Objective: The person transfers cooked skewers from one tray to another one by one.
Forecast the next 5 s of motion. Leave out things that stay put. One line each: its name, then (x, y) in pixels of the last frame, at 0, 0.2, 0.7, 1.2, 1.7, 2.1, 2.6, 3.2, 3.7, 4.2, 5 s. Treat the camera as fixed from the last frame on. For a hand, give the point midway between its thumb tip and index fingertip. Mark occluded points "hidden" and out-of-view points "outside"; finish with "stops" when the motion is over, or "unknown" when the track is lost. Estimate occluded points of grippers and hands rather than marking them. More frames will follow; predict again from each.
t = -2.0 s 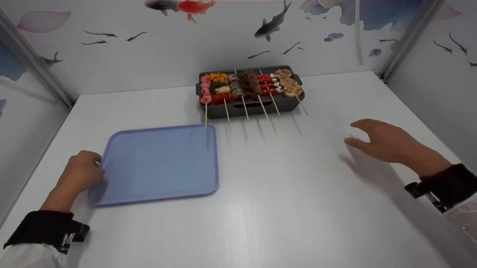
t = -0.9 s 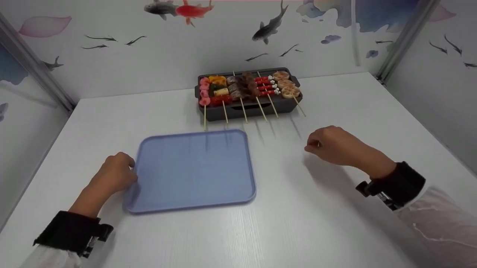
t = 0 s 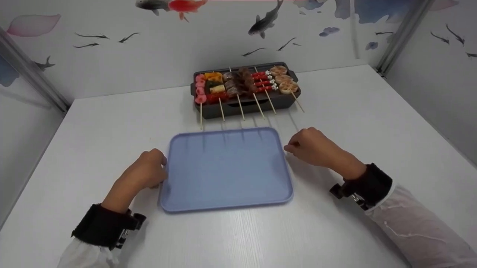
blue plastic tray: (226, 169) (232, 168) (245, 166) (258, 164) (262, 162) stops
lotus root slice skewer: (284, 80) (284, 80) (284, 80) (284, 80) (284, 80) (284, 80) (284, 80) (290, 70) (298, 87) (307, 122) (305, 151)
left hand: (167, 169) (172, 169) (185, 173) (200, 176) (206, 177) stops
right hand: (291, 153) (293, 155) (303, 157) (313, 152) (318, 145) (310, 109) (296, 101) (301, 97) (316, 122) (328, 160) (321, 190)

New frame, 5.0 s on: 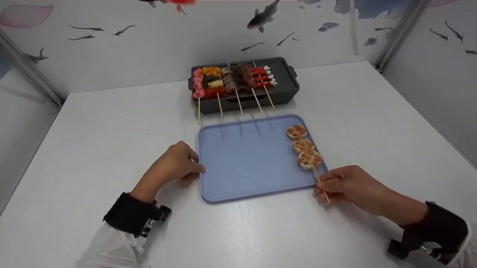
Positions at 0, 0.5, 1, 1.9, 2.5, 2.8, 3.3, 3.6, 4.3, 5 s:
red and white sausage skewer: (262, 77) (262, 77) (262, 77) (262, 77) (262, 77) (262, 76) (268, 67) (273, 65) (279, 84) (291, 124)
right hand: (319, 185) (323, 190) (327, 179) (285, 104) (275, 100) (272, 102) (277, 98) (281, 98) (294, 123) (305, 168)

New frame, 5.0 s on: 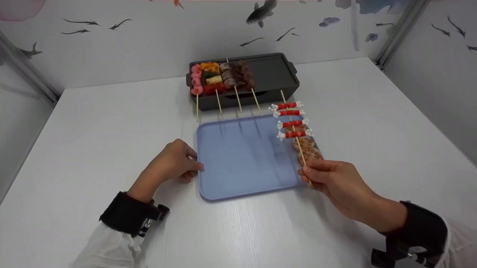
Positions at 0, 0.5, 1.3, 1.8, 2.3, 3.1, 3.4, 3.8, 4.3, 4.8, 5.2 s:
red and white sausage skewer: (291, 121) (286, 135) (280, 146) stops
brown meatball skewer: (247, 75) (247, 75) (247, 75) (247, 75) (247, 75) (247, 75) (247, 75) (247, 75) (251, 73) (254, 83) (259, 104)
right hand: (305, 166) (301, 178) (295, 187) (297, 185) (297, 152) (268, 97) (261, 101) (262, 102) (266, 101) (270, 122) (280, 145)

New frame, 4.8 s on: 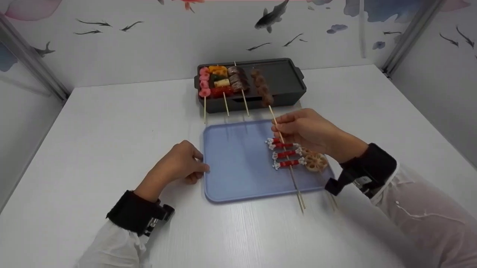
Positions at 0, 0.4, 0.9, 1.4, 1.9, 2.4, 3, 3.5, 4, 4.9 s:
brown meatball skewer: (262, 87) (267, 108) (268, 139) (265, 148) stops
left hand: (210, 173) (210, 173) (211, 173) (210, 173) (210, 173) (210, 172) (210, 172) (210, 173) (208, 164) (246, 80)
right hand: (277, 126) (286, 150) (286, 182) (279, 191) (280, 198) (283, 197) (316, 145) (328, 150) (325, 156) (325, 157)

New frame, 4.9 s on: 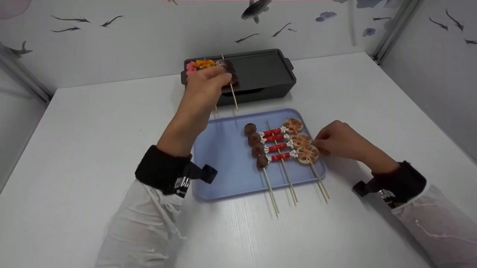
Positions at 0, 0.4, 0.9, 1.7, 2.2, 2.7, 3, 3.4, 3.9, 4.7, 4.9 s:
gray-brown fish chunk skewer: (230, 71) (230, 71) (226, 68) (235, 58) (233, 53) (239, 74) (245, 98) (240, 123) (237, 140) (240, 147) (241, 147)
left hand: (232, 74) (234, 79) (242, 85) (250, 82) (248, 89) (252, 120) (256, 149) (254, 171) (251, 180) (253, 186) (254, 187)

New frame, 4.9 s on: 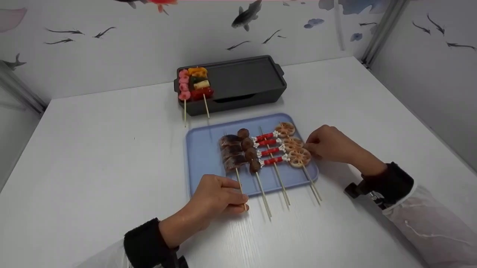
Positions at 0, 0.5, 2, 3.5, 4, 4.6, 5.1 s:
colorful mixed vegetable skewer: (200, 83) (200, 83) (200, 83) (202, 77) (200, 79) (208, 117) (206, 145)
left hand: (247, 191) (248, 194) (214, 119) (214, 102) (211, 110) (216, 161) (220, 187)

